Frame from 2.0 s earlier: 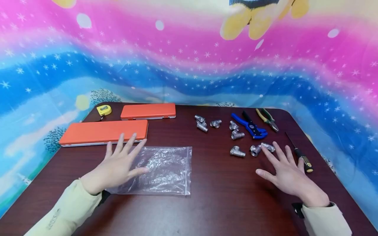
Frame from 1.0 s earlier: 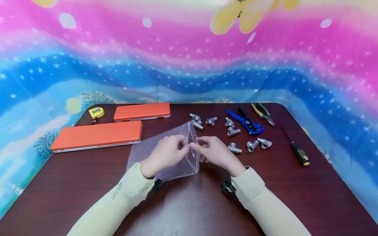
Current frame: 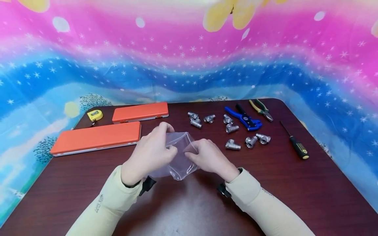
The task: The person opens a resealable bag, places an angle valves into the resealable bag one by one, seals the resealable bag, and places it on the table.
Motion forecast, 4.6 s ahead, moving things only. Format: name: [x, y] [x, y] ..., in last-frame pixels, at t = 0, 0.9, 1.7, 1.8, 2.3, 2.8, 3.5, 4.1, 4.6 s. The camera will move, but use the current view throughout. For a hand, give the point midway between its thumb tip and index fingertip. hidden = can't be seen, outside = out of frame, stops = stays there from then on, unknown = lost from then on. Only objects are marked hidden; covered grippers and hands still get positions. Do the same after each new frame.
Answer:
clear resealable bag: [174, 157] [171, 160] [168, 161] [169, 161] [163, 164] [171, 159] [172, 162] stops
left hand: [169, 140] [167, 140] [164, 144] [164, 144] [169, 140] [176, 153] [177, 158] [176, 159] [174, 161]
right hand: [181, 154] [187, 157] [186, 155] [188, 154] [188, 153] [190, 155] [222, 138] [224, 141] [225, 144]

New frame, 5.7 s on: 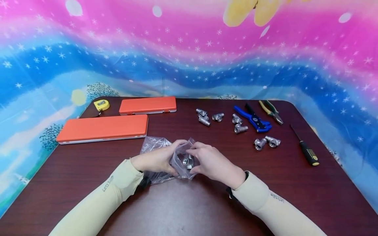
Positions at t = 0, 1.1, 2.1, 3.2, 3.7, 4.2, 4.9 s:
metal angle valve: [260, 144] [259, 144] [255, 146] [183, 158] [184, 161] hidden hidden
right hand: [185, 163] [259, 137] [252, 146] [182, 159] [190, 152] [262, 134] [271, 144]

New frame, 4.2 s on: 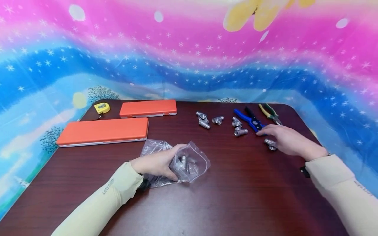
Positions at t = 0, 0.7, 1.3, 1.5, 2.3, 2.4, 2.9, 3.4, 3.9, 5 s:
metal angle valve: [271, 144] [273, 148] [276, 145] [278, 147] [211, 158] [202, 163] [182, 164] [190, 170] hidden hidden
right hand: [262, 137] [271, 147] [271, 145] [273, 147] [209, 158] [200, 162] [178, 166] [188, 157] [237, 131] [240, 132]

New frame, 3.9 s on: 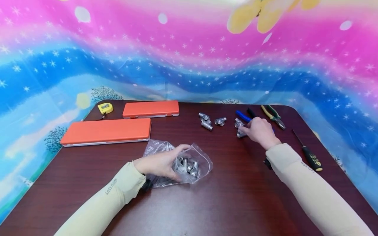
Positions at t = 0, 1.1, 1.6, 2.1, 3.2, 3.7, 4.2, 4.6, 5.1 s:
metal angle valve: [241, 134] [245, 132] [227, 143] [192, 162] hidden hidden hidden hidden hidden
metal angle valve: [239, 123] [239, 123] [239, 123] [239, 123] [239, 123] [238, 123] [238, 126] [234, 131] [206, 160]
right hand: [239, 132] [243, 133] [225, 144] [191, 160] [230, 122] [234, 121] [234, 127] [231, 133] [203, 161]

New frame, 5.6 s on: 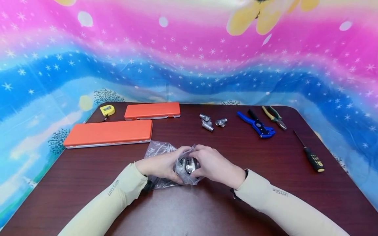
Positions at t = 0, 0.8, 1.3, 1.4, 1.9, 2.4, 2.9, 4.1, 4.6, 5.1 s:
metal angle valve: [221, 123] [221, 123] [221, 123] [220, 122] [220, 122] [218, 142] [203, 167] hidden hidden hidden
right hand: [186, 167] [200, 148] [223, 122] [221, 123] [219, 124] [215, 145] [199, 167] [206, 139] [206, 125] [204, 129]

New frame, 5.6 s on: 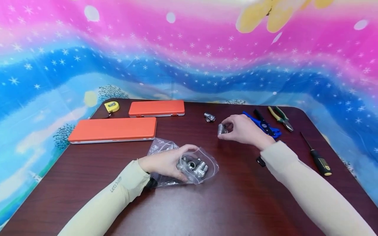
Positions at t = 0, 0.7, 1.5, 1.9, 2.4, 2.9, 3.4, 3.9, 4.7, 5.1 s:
metal angle valve: [222, 130] [200, 163] hidden hidden hidden hidden hidden hidden hidden hidden
metal angle valve: [210, 117] [210, 117] [210, 117] [210, 117] [208, 117] [213, 121] [218, 161] [203, 170] hidden hidden
left hand: [190, 165] [191, 165] [191, 167] [192, 169] [191, 169] [191, 169] [192, 169] [192, 168] [193, 163] [202, 156]
right hand: [217, 132] [194, 164] [214, 134] [211, 115] [206, 117] [210, 123] [214, 161] [198, 167] [201, 188] [198, 191]

